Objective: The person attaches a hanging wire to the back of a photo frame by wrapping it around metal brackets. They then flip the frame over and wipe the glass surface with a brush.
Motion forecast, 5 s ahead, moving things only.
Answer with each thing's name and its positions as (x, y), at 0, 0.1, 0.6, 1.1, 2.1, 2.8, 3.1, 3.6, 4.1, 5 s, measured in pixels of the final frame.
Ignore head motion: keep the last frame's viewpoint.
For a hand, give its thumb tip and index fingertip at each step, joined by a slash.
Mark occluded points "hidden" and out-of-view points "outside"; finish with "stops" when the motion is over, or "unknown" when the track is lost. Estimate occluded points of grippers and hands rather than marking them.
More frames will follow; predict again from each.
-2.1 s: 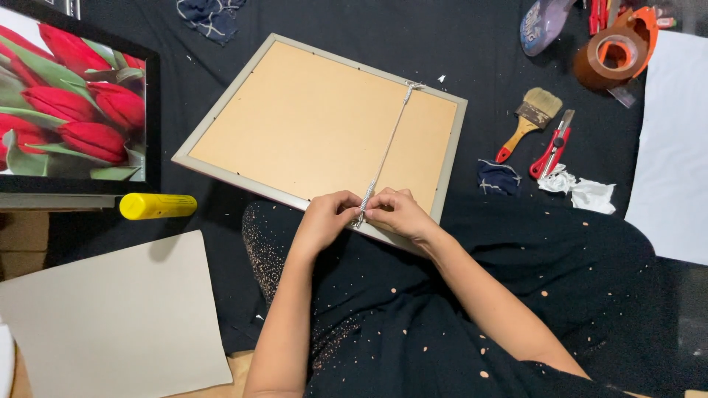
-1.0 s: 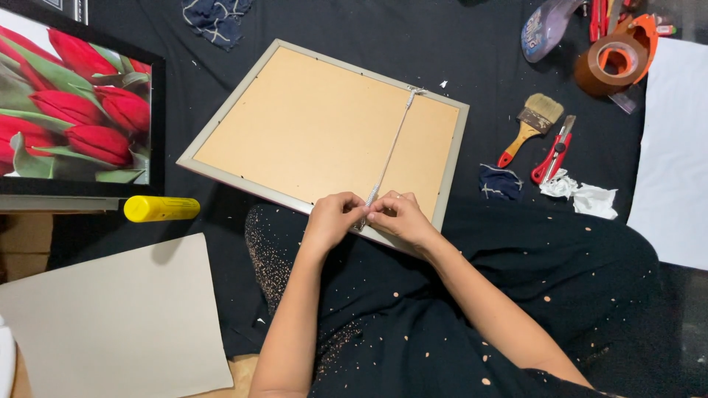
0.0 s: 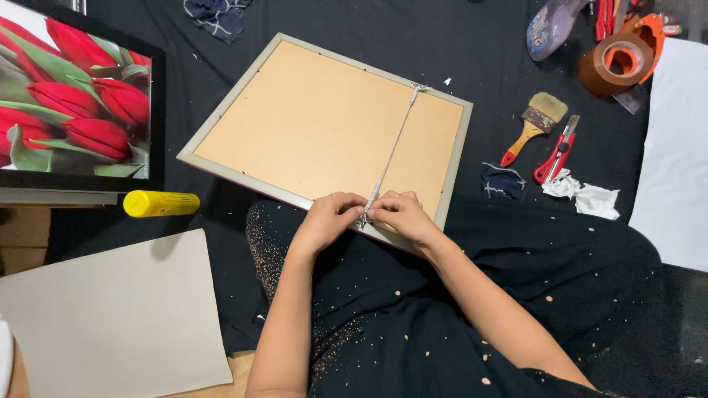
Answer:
left hand: (361, 210)/(369, 204) (360, 221)/(369, 207) (349, 213)/(355, 210) (366, 230)/(371, 228) (364, 216)/(361, 220) (362, 214)/(361, 218) (364, 219)/(362, 219) (362, 220)/(361, 220) (361, 221)/(360, 222) (359, 224)/(358, 217)

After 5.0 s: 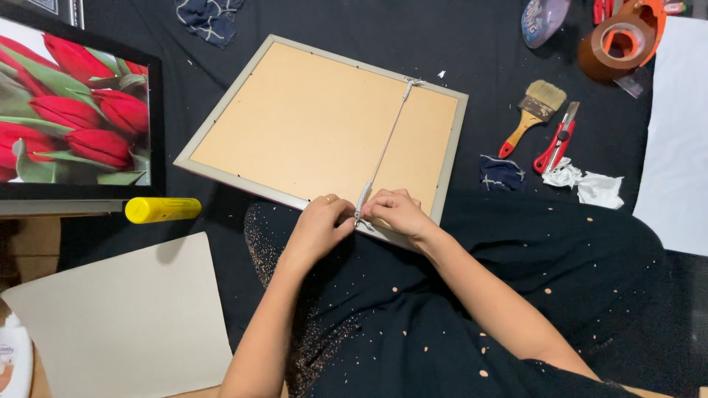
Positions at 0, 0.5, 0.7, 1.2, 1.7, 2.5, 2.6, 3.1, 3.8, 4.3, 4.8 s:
white hanging wire: (386, 146) (387, 149) (386, 150) (386, 155) (384, 168) (401, 154) (401, 153) (401, 155) (377, 165) (355, 180) (355, 180)
left hand: (353, 222)/(352, 215) (354, 211)/(348, 208) (346, 201)/(338, 197) (328, 190)/(324, 194) (337, 192)/(332, 196) (378, 179)/(374, 182) (376, 179)/(373, 183) (374, 190)/(372, 192) (353, 213)/(349, 215) (347, 238)/(345, 198) (361, 240)/(368, 198)
right hand: (363, 209)/(357, 210) (364, 208)/(358, 208) (366, 207)/(358, 209) (366, 208)/(359, 209) (397, 187)/(386, 178) (376, 178)/(375, 176) (376, 178)/(377, 176) (379, 173)/(382, 173) (366, 201)/(363, 199) (440, 147)/(444, 146) (432, 152)/(425, 159)

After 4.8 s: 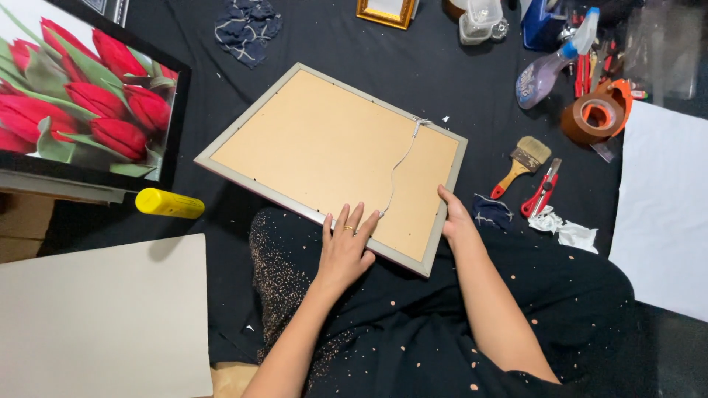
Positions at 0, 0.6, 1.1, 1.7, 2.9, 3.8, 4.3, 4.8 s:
pink photo frame with bridge picture and tan backing: (338, 158) (373, 169) (419, 171) (383, 161) outside outside outside outside
left hand: (365, 253)/(377, 214) (364, 237)/(381, 223) (358, 239)/(376, 223) (319, 221)/(324, 202) (239, 93)/(197, 98) outside (326, 93)/(296, 61) (328, 93)/(298, 61)
right hand: (434, 183)/(426, 190) (461, 195)/(469, 174) (499, 188)/(500, 185) (482, 174)/(457, 205) outside outside outside outside

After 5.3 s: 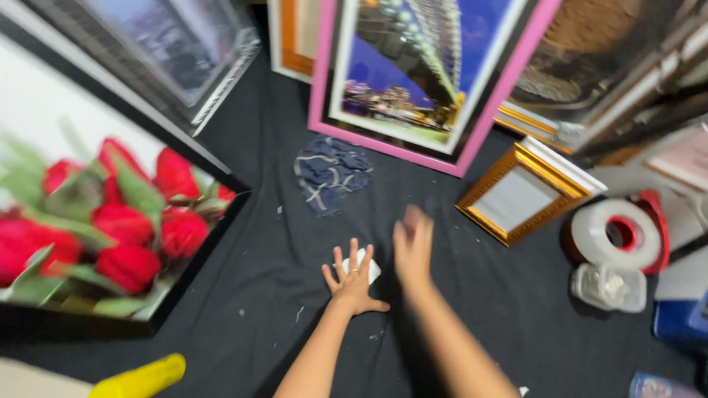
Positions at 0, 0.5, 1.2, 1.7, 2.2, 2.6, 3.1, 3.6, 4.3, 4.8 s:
black photo frame with red tulip picture: (88, 199) (88, 199) (44, 204) (65, 207) (212, 158) (315, 233) (344, 246) (374, 247) (387, 310) (440, 335)
left hand: (388, 312)/(369, 246) (334, 268)/(325, 240) outside outside (110, 343)/(85, 334) outside/(240, 388) (286, 390)/(267, 360) outside outside outside
right hand: (398, 225)/(410, 212) (363, 345)/(366, 335) (366, 351)/(370, 336) (355, 373)/(352, 365) outside/(226, 358) outside/(288, 378) outside/(363, 378) outside outside outside

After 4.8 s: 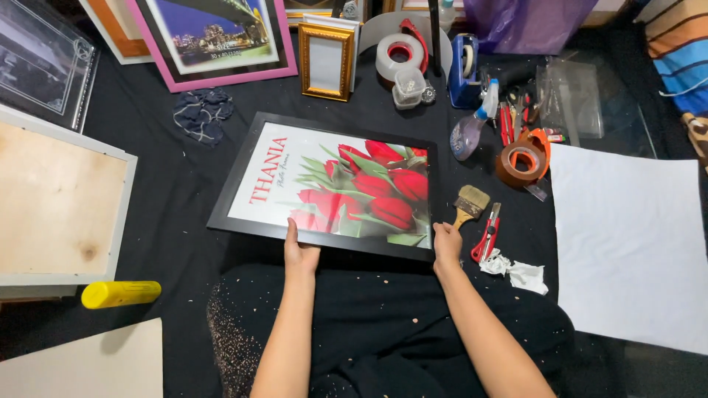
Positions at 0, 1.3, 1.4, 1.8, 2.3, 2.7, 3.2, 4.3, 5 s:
black photo frame with red tulip picture: (334, 186) (344, 185) (344, 186) (344, 188) (347, 199) (341, 208) (343, 192) (342, 184) (349, 189)
paintbrush with yellow and red handle: (467, 208) (467, 208) (467, 208) (467, 208) (467, 208) (467, 208) (467, 208) (467, 208) (480, 216)
left hand: (290, 212)/(301, 209) (316, 234)/(301, 245) (320, 236)/(293, 244) (324, 250)/(296, 239) (315, 241)/(298, 240) (331, 240)/(312, 231) (264, 208)/(258, 205) (262, 226)/(240, 221) (335, 234)/(328, 225)
right hand: (435, 221)/(443, 221) (429, 236)/(444, 228) (429, 237)/(442, 230) (399, 264)/(402, 259) (398, 287)/(401, 278) (335, 294)/(335, 279) (352, 282)/(349, 265) (423, 224)/(441, 224) (440, 222)/(452, 217)

